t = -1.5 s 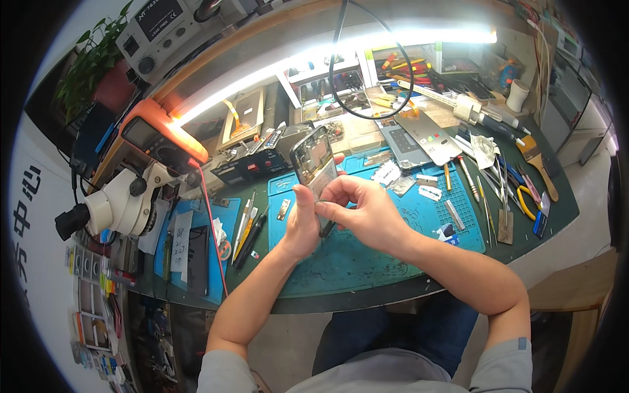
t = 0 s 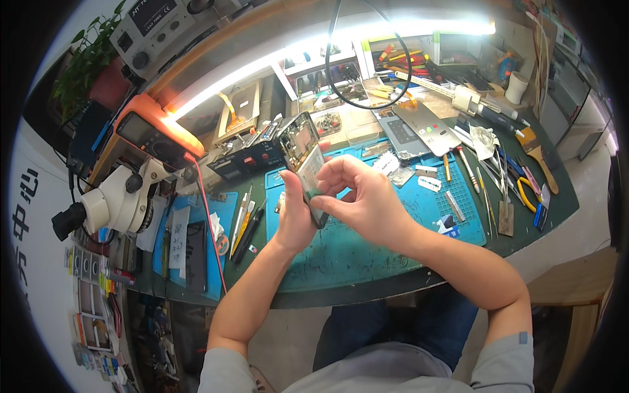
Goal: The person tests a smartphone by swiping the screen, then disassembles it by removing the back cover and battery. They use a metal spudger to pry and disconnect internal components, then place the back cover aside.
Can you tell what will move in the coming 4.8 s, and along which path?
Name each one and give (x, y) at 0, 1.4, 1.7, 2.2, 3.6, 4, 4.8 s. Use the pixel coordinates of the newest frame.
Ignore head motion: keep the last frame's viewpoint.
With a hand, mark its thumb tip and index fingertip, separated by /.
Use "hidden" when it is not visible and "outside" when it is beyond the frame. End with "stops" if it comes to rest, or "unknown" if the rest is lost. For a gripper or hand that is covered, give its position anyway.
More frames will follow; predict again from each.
opened smartphone: (306, 169) (311, 171) (311, 170) (307, 169) (322, 193) (328, 203) (327, 205)
silver phone battery: (312, 174) (318, 176) (318, 175) (313, 174) (319, 206) (328, 217) (329, 218)
left hand: (274, 168)/(325, 146) (288, 171)/(330, 152) (287, 169)/(328, 150) (280, 163)/(332, 150) (309, 183)/(331, 176) (304, 189)/(347, 188) (316, 190)/(347, 191)
right hand: (315, 202)/(320, 190) (321, 209)/(329, 206) (320, 207)/(326, 202) (319, 205)/(320, 180) (320, 209)/(325, 208) (333, 182)/(330, 175) (335, 181)/(337, 174)

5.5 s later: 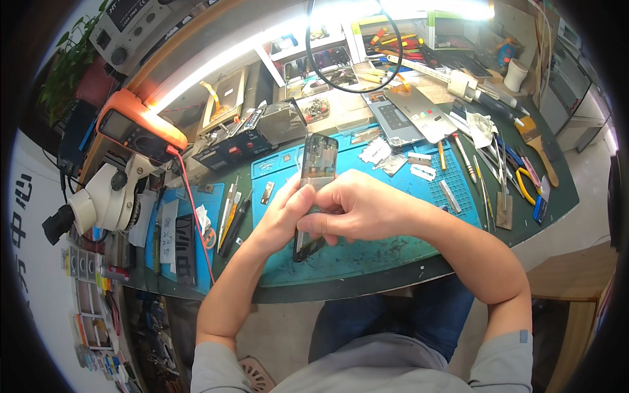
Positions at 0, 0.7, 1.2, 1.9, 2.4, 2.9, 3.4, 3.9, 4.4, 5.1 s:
opened smartphone: (316, 195) (309, 221) (306, 221) (275, 206) (293, 188) (287, 186) (296, 189) (293, 195) (288, 194) (285, 197)
silver phone battery: (314, 208) (315, 224) (311, 225) (324, 198) (338, 178) (331, 180) (341, 184) (337, 196) (335, 179) (330, 186)
clear adhesive film: hidden hidden hidden (276, 218) (294, 198) (290, 198) (297, 201) (295, 206) (279, 205) (281, 208)
left hand: (310, 189)/(332, 183) (308, 220)/(330, 201) (297, 229)/(328, 202) (248, 199)/(302, 173) (277, 185)/(298, 170) (288, 188)/(290, 173) (281, 179)/(299, 168) (254, 172)/(304, 164) (243, 188)/(299, 181) (243, 194)/(306, 174)
right hand: (305, 228)/(324, 234) (313, 245)/(334, 254) (311, 250)/(337, 255) (341, 197)/(353, 210) (335, 174)/(339, 150) (333, 172)/(328, 154) (340, 173)/(338, 156) (337, 177)/(347, 150) (268, 224)/(295, 219) (278, 217)/(287, 222)

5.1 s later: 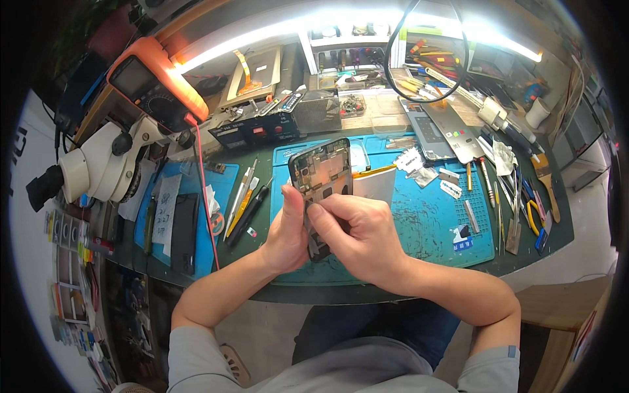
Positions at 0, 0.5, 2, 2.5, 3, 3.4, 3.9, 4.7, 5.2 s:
left hand: (280, 183)/(344, 171) (280, 184)/(349, 178) (272, 191)/(334, 171) (276, 193)/(351, 179) (277, 200)/(339, 174) (266, 191)/(332, 177) (263, 174)/(336, 167) (271, 175)/(341, 169) (275, 167)/(333, 158)
right hand: (313, 214)/(319, 219) (313, 225)/(341, 222) (318, 221)/(320, 238) (309, 237)/(330, 231) (318, 223)/(329, 236) (323, 223)/(326, 238) (329, 216)/(342, 224) (313, 246)/(328, 242) (322, 234)/(335, 240)

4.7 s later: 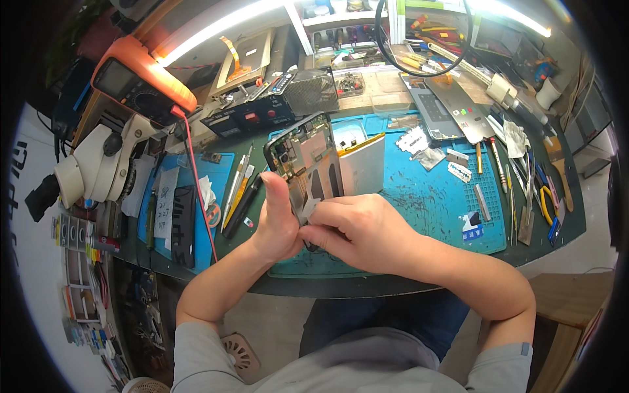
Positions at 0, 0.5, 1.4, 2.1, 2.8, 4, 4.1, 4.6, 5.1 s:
opened smartphone: (308, 177) (308, 175) (307, 168) (317, 170) (322, 168) (322, 165) (320, 165) (323, 164) (327, 168)
silver phone battery: (362, 170) (360, 167) (355, 160) (367, 162) (374, 168) (373, 164) (372, 158) (375, 162) (381, 165)
clear adhesive film: (313, 196) (319, 193) (318, 193) (324, 198) (334, 195) (331, 187) (330, 189) (333, 186) (336, 190)
left hand: (255, 165)/(337, 153) (261, 156)/(329, 142) (279, 189)/(337, 162) (300, 204)/(352, 163) (312, 185)/(359, 159) (300, 181)/(363, 174) (298, 181)/(362, 174) (307, 194)/(357, 162) (316, 188)/(359, 158)
right hand: (308, 237)/(325, 232) (318, 225)/(332, 230) (311, 247)/(338, 235) (322, 235)/(343, 233) (335, 230)/(347, 234) (326, 246)/(349, 223) (326, 239)/(348, 215) (326, 241)/(345, 229) (340, 231)/(357, 232)

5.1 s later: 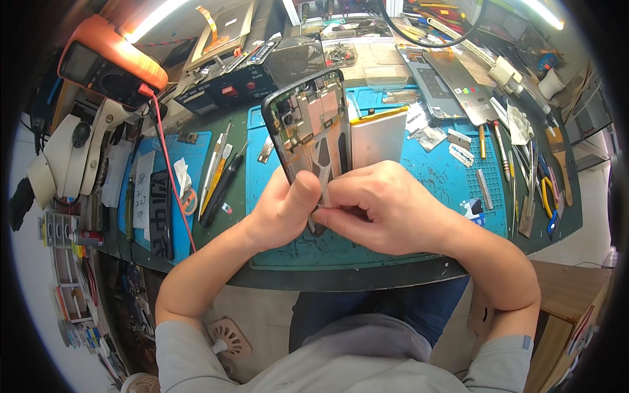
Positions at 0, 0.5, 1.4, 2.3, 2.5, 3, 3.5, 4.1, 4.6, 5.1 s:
opened smartphone: (313, 145) (298, 149) (303, 147) (303, 149) (306, 148) (307, 150) (308, 151) (316, 154) stops
silver phone battery: (377, 142) (363, 137) (372, 139) (370, 138) (368, 136) (373, 136) (375, 135) (370, 143) (382, 117) (386, 125)
clear adhesive film: (323, 171) (315, 173) (321, 174) (327, 178) (326, 179) (329, 175) (327, 174) (326, 175) (339, 173) (334, 185)
left hand: (299, 170)/(350, 134) (288, 156)/(338, 134) (302, 177)/(338, 134) (284, 169)/(342, 138) (275, 179)/(351, 156) (293, 168)/(343, 134) (301, 169)/(342, 133) (294, 196)/(351, 143) (285, 186)/(355, 141) (301, 190)/(355, 141)
right hand: (328, 219)/(348, 219) (327, 213)/(344, 219) (342, 215)/(354, 216) (349, 209)/(363, 207) (342, 217)/(356, 206) (346, 209)/(367, 203) (355, 196)/(376, 194) (342, 211)/(371, 173) (350, 178)/(349, 167) (344, 174)/(358, 180)

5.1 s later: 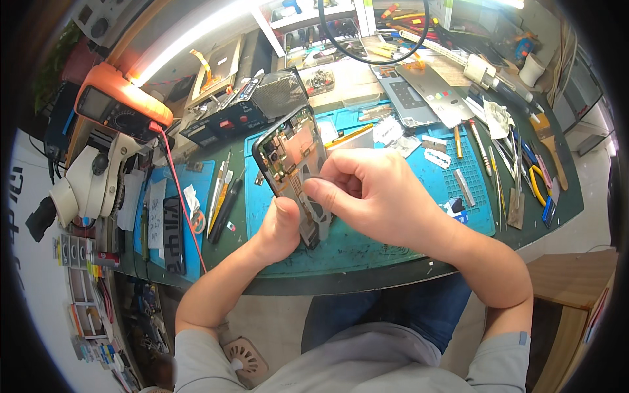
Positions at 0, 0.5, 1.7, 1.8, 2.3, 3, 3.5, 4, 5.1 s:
opened smartphone: (295, 174) (295, 174) (284, 176) (282, 177) (285, 177) (293, 182) (297, 185) (290, 177) (282, 171)
silver phone battery: (351, 142) (349, 142) (339, 157) (338, 158) (338, 155) (357, 171) (355, 153) (350, 159) (335, 153)
left hand: (276, 202)/(334, 159) (279, 195)/(322, 137) (257, 186)/(313, 151) (256, 187)/(307, 147) (258, 188)/(321, 157) (261, 211)/(310, 144) (283, 232)/(315, 155) (274, 208)/(318, 158) (262, 202)/(316, 161)
right hand: (318, 188)/(333, 193) (321, 187)/(343, 195) (327, 200)/(334, 215) (330, 202)/(337, 215) (331, 193)/(341, 204) (343, 171)/(350, 131) (320, 202)/(339, 199) (328, 193)/(339, 203) (311, 205)/(322, 211)

